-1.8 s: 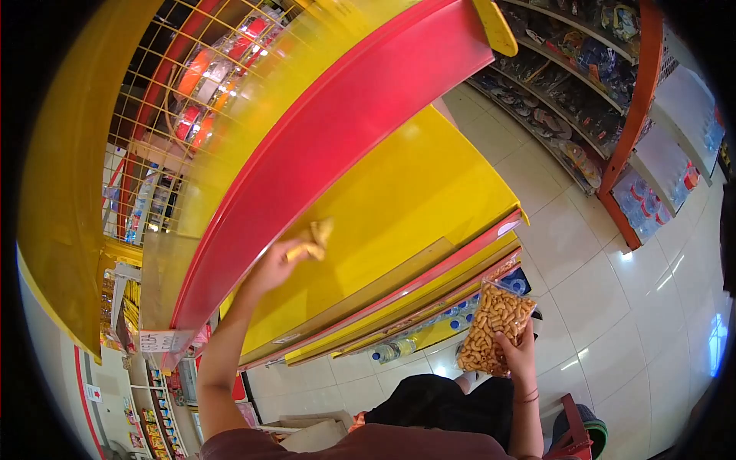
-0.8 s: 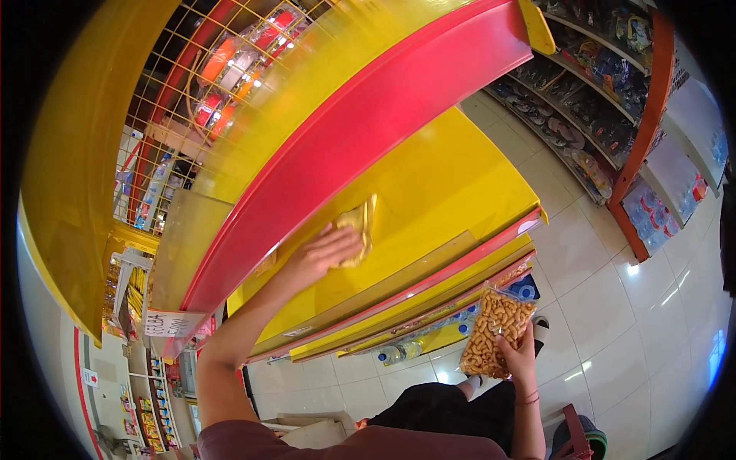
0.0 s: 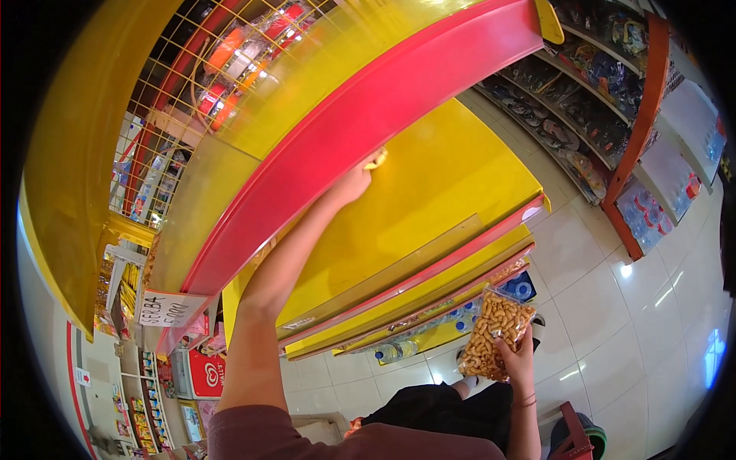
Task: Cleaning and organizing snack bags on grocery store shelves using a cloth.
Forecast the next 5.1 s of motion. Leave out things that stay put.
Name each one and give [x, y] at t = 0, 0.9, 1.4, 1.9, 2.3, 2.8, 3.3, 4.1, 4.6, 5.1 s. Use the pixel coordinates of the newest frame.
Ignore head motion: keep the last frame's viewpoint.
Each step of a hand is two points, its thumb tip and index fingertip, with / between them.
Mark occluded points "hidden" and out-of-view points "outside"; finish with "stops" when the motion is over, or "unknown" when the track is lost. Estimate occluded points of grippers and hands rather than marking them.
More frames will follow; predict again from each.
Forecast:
yellow cleaning cloth: [376, 159] [352, 277] [367, 254] [276, 299] [320, 255] [383, 242] [502, 160] [384, 241] [281, 255] [245, 318]
clear bag of macaroni snacks: [496, 335] [464, 349] [469, 346] [453, 352] [471, 351] [484, 346] [495, 343] [462, 343] [441, 347] [437, 358]
left hand: [364, 167]/[382, 150] [375, 255]/[392, 256] [372, 258]/[396, 265] [297, 283]/[305, 275] [344, 228]/[345, 196] [383, 253]/[397, 236] [490, 182]/[517, 168] [372, 254]/[409, 256] [295, 256]/[313, 241] [249, 329]/[270, 315]
right hand: [499, 341]/[518, 318] [467, 353]/[488, 332] [470, 352]/[492, 332] [454, 356]/[475, 335] [472, 355]/[494, 334] [486, 350]/[508, 328] [494, 348]/[517, 329] [461, 347]/[484, 328] [444, 352]/[467, 331] [442, 361]/[461, 341]

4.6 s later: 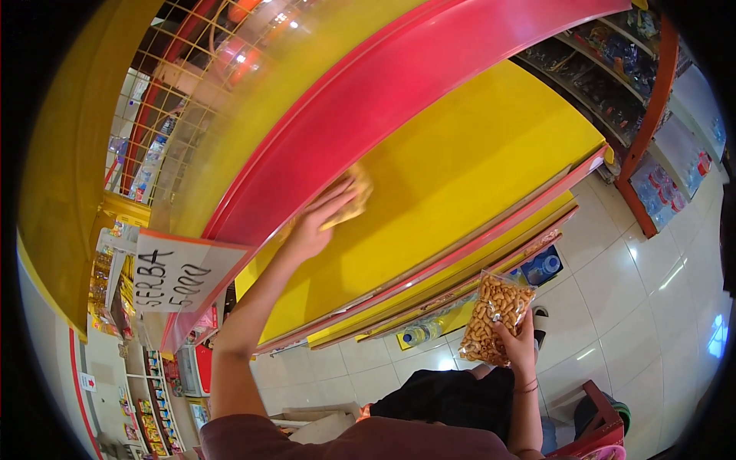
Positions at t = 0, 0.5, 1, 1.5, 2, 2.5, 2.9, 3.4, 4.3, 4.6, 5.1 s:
yellow cleaning cloth: [351, 195] [277, 297] [264, 319] [264, 319] [264, 319] [264, 319] [264, 319] [264, 319] [269, 305] [271, 266] [271, 266]
clear bag of macaroni snacks: [497, 319] [493, 330] [499, 346] [491, 355] [483, 339] [462, 309] [425, 301] [425, 273] [390, 308] stops
clear bag of round biscuits: [293, 216] [293, 216] [295, 228] [325, 217] [345, 274] [469, 348] [386, 317] [381, 315] [372, 312] stops
left hand: [333, 221]/[358, 201] [274, 314]/[300, 295] [293, 236]/[278, 221] [347, 230]/[310, 207] [381, 314]/[327, 281] [467, 397]/[446, 371] [382, 330]/[370, 323] [374, 279]/[365, 272] [284, 313]/[293, 292] [285, 268]/[290, 248] [289, 241]/[308, 224]
right hand: [499, 324]/[519, 301] [495, 335]/[512, 313] [500, 352]/[513, 325] [493, 360]/[506, 332] [483, 357]/[506, 316] [487, 347]/[500, 312] [412, 287]/[426, 253] [397, 262]/[397, 244] [386, 293]/[379, 273] [383, 280]/[381, 266] [378, 288]/[383, 273]

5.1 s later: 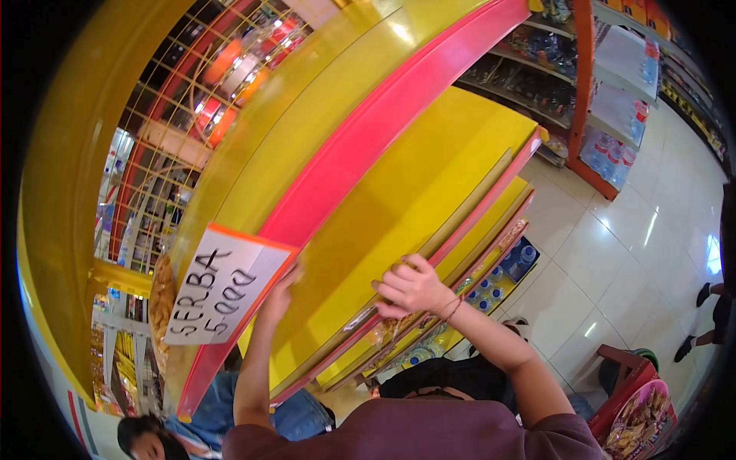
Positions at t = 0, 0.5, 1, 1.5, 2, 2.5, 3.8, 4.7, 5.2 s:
yellow cleaning cloth: [276, 306] [276, 305] [276, 305] [246, 352] [252, 352] [307, 294] [252, 374] [277, 328] [275, 315]
left hand: [282, 287]/[298, 267] [295, 260]/[299, 244] [277, 317]/[278, 292] [258, 361]/[263, 338] [270, 350]/[255, 334] [316, 303]/[330, 281] [264, 370]/[261, 358] [286, 337]/[299, 316] [271, 323]/[285, 307]
right hand: [380, 299]/[380, 284] [378, 299]/[377, 287] [379, 299]/[376, 288] [381, 294]/[379, 283] [387, 289]/[383, 278] [387, 287]/[382, 278] [540, 298]/[536, 298] [364, 307]/[365, 297] [359, 309]/[375, 298]

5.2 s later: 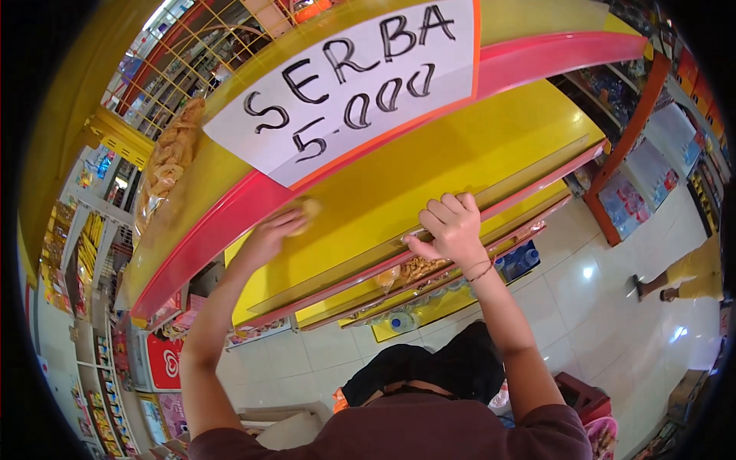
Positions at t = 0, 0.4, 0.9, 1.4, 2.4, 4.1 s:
yellow cleaning cloth: [302, 215] [361, 158] [246, 216] [274, 168] [227, 299] [246, 263]
left hand: [278, 232]/[302, 217] [325, 176]/[351, 155] [244, 225]/[256, 203] [261, 182]/[282, 160] [218, 312]/[231, 300] [236, 280]/[251, 264]

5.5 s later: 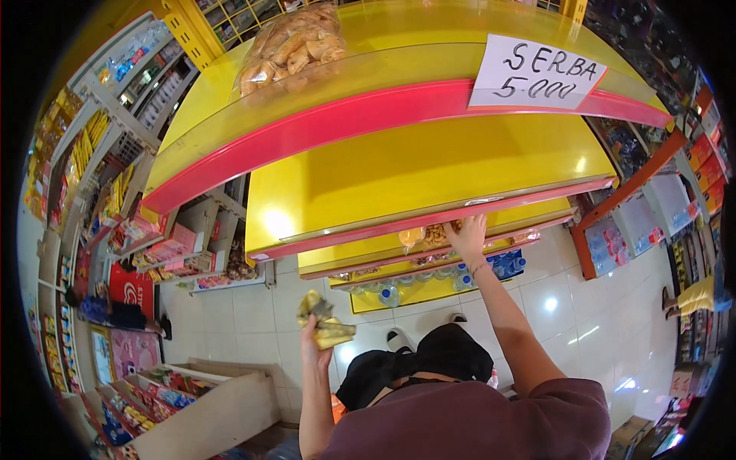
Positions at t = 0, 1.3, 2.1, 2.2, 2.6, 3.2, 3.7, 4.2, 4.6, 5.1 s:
yellow cleaning cloth: [323, 321] [451, 264] [411, 295] [400, 296] [432, 285] [372, 279] [472, 268] [494, 276] [490, 244] [470, 229]
clear bag of macaroni snacks: [436, 236] [495, 284] [476, 294] [471, 295] [490, 303] [465, 263] [410, 251] [449, 275] [462, 240] [465, 242]
left hand: [308, 316]/[314, 307] [462, 276]/[450, 264] [427, 295]/[409, 284] [416, 297]/[400, 283] [453, 296]/[432, 278] [372, 280]/[361, 263] [491, 309]/[488, 267] [381, 362]/[372, 335] [392, 391]/[381, 374] [384, 391]/[378, 388]
right hand: [452, 223]/[461, 212] [502, 284]/[486, 264] [511, 288]/[483, 287] [530, 290]/[485, 288] [488, 297]/[468, 269] [511, 279]/[478, 263] [485, 276]/[469, 260] [510, 278]/[491, 268] [498, 244]/[486, 237] [473, 229]/[480, 227]

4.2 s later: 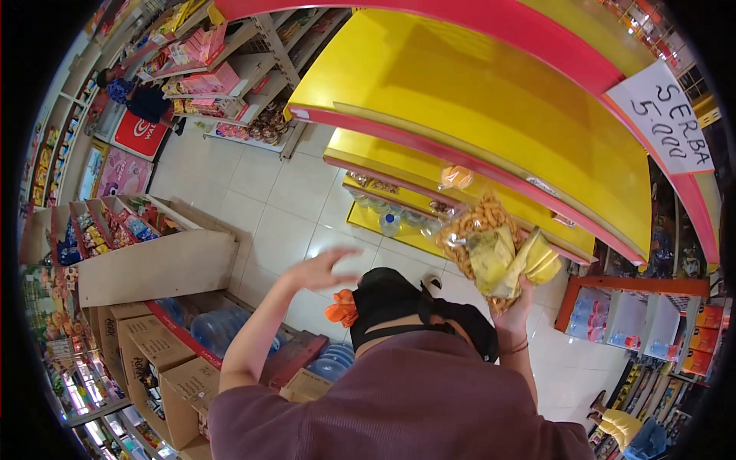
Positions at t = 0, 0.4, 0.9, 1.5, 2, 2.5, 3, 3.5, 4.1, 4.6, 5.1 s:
yellow cleaning cloth: [513, 262] [519, 232] [507, 209] [527, 215] stops
clear bag of macaroni snacks: [475, 233] [497, 212] [494, 218] stops
red and white checkered towel: hidden hidden hidden [491, 360] [498, 383] [564, 330] [505, 262] [515, 254] [532, 131] [577, 171] [586, 171]
left hand: [360, 280]/[365, 248] [349, 314]/[348, 291] [343, 309]/[339, 303] [342, 311]/[335, 302] [341, 290]/[346, 267] [500, 349]/[566, 285] [493, 252]/[503, 247] [482, 267]/[506, 227] [516, 142]/[516, 136] [568, 172]/[580, 164] [578, 177]/[583, 173]
right hand: [521, 275]/[508, 254] [522, 239]/[515, 226] [506, 211]/[511, 215] [491, 335]/[482, 341] [514, 386]/[510, 379] [591, 302]/[578, 290] [587, 263]/[545, 228] [506, 266]/[505, 246] [601, 242]/[613, 234] [593, 227]/[605, 225] [593, 239]/[609, 230]

